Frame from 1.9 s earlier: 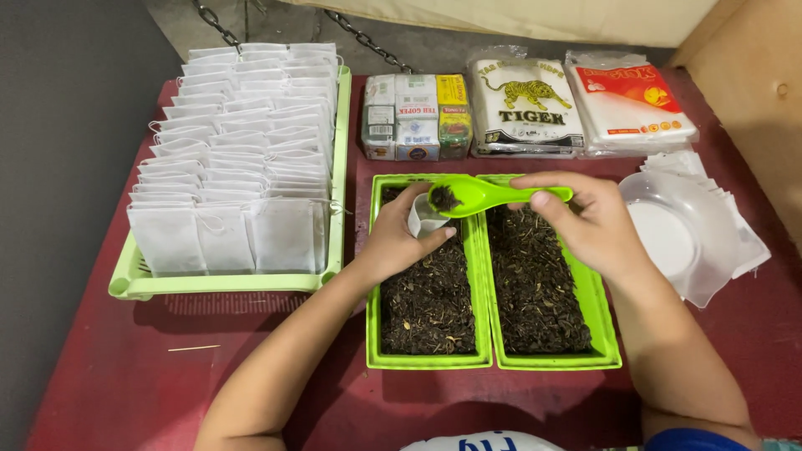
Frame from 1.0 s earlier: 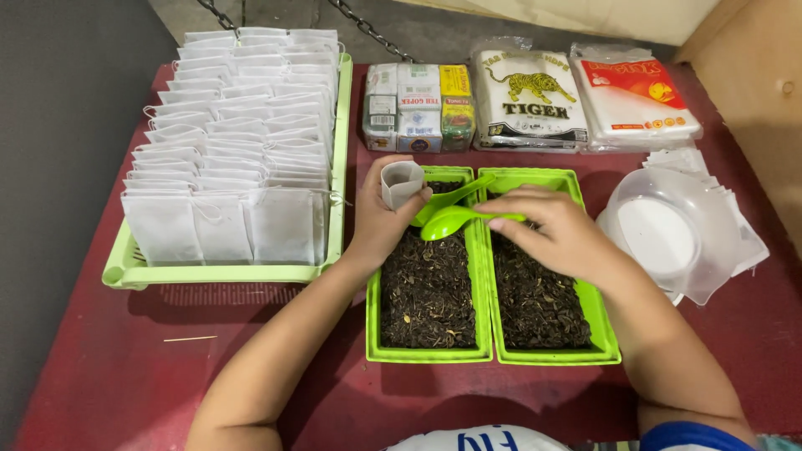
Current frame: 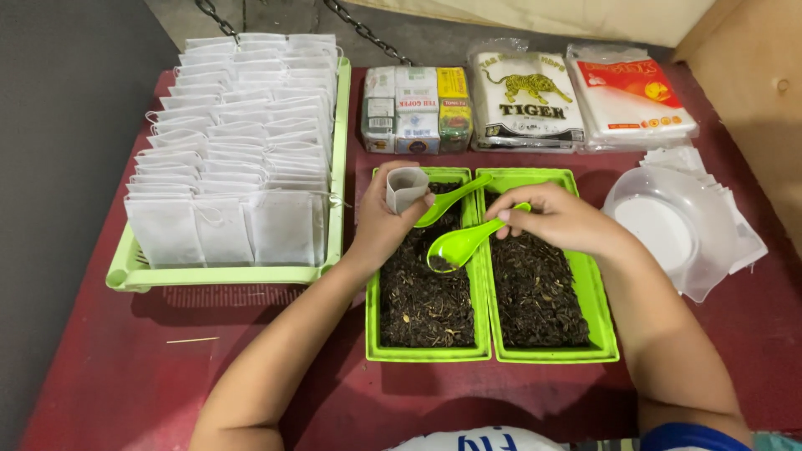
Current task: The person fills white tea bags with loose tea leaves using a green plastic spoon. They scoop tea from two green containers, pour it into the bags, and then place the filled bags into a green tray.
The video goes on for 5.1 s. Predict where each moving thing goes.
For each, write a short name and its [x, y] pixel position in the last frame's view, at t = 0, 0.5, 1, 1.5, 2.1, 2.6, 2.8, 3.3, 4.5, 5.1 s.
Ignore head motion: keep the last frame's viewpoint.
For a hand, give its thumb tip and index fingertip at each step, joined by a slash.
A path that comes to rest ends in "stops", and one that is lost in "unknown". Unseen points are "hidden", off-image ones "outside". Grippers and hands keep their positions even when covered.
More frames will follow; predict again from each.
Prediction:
green plastic spoon: [474, 237] [512, 189] [495, 182] [483, 187] [459, 248] [461, 252] [466, 246] [505, 201] [470, 247] [471, 240]
bunch of white tea bags: [406, 192] [420, 199] [429, 213] [426, 211] [405, 204] stops
left hand: [432, 199]/[414, 165] [442, 211]/[433, 180] [452, 233]/[449, 193] [450, 229]/[448, 192] [419, 194]/[424, 166] [423, 196]/[427, 169] [422, 196]/[426, 169] [428, 203]/[427, 168] stops
right hand: [505, 215]/[486, 216] [561, 161]/[543, 169] [544, 180]/[523, 172] [522, 212]/[504, 201] [481, 250]/[462, 246] [484, 240]/[467, 240] [487, 226]/[472, 231] [548, 175]/[529, 177] [495, 238]/[479, 236] [494, 223]/[482, 215]

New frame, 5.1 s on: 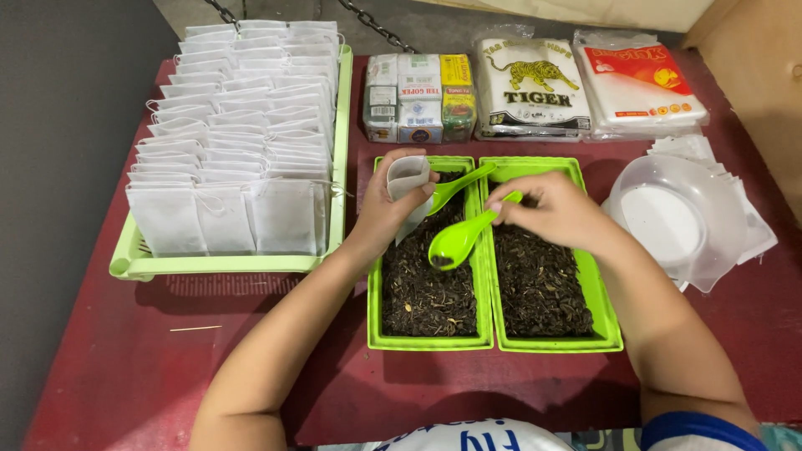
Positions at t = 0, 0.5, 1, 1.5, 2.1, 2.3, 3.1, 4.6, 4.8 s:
green plastic spoon: [474, 229] [503, 157] [506, 148] [455, 222] [448, 185] stops
bunch of white tea bags: [409, 189] [423, 191] [423, 190] [424, 197] [478, 219] [473, 225] [469, 223] [475, 219] [476, 220]
left hand: [435, 190]/[424, 152] [447, 209]/[435, 166] [448, 208]/[441, 172] [429, 184]/[435, 167] [457, 246]/[465, 211] [463, 253]/[471, 224] [463, 256]/[474, 222] [461, 255]/[470, 228] [459, 251]/[471, 229]
right hand: [497, 211]/[485, 204] [550, 148]/[540, 138] [556, 152]/[549, 137] [495, 199]/[486, 171] [483, 246]/[466, 222] [481, 251]/[463, 228] [483, 241]/[470, 226] stops

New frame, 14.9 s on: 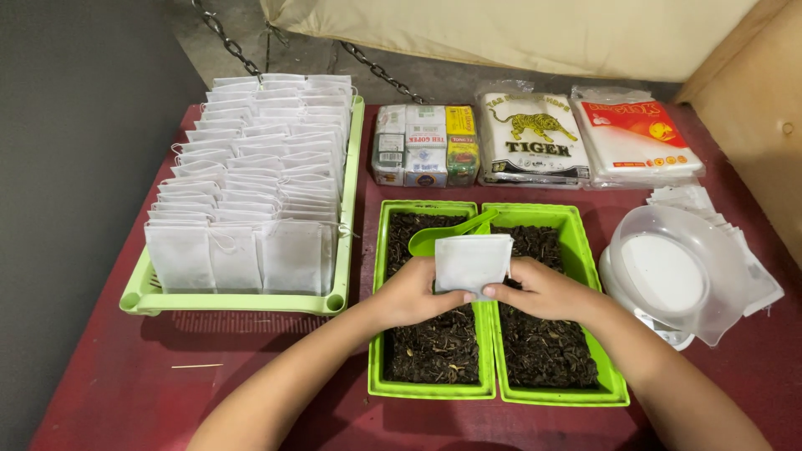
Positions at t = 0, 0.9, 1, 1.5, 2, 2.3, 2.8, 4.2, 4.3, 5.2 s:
left hand: [467, 296]/[474, 275] [463, 296]/[476, 278] [465, 297]/[478, 278] [463, 295]/[471, 278] [464, 295]/[471, 278] [460, 290]/[472, 276] [466, 279]/[473, 276] [472, 302]/[476, 267] stops

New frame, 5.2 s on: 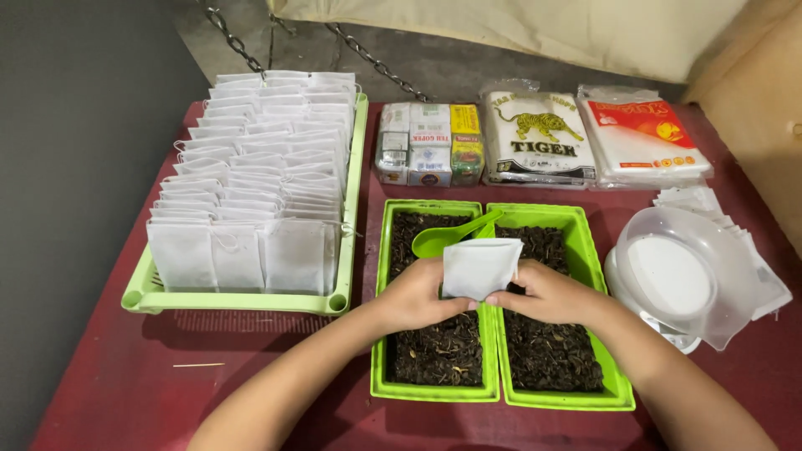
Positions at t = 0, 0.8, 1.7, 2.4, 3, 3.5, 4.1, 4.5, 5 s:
bunch of white tea bags: [480, 268] [486, 263] [481, 258] [461, 279] [462, 275] [477, 269] [466, 275] [462, 271] [475, 272]
left hand: [470, 302]/[481, 274] [466, 293]/[477, 270] [472, 284]/[477, 263] [474, 292]/[465, 274] [467, 291]/[475, 275] [472, 286]/[476, 265] [468, 301]/[478, 277] [470, 295]/[480, 269] [477, 283]/[483, 262]
right hand: [491, 295]/[470, 278] [495, 296]/[472, 274] [493, 293]/[470, 270] [491, 295]/[491, 297] stops

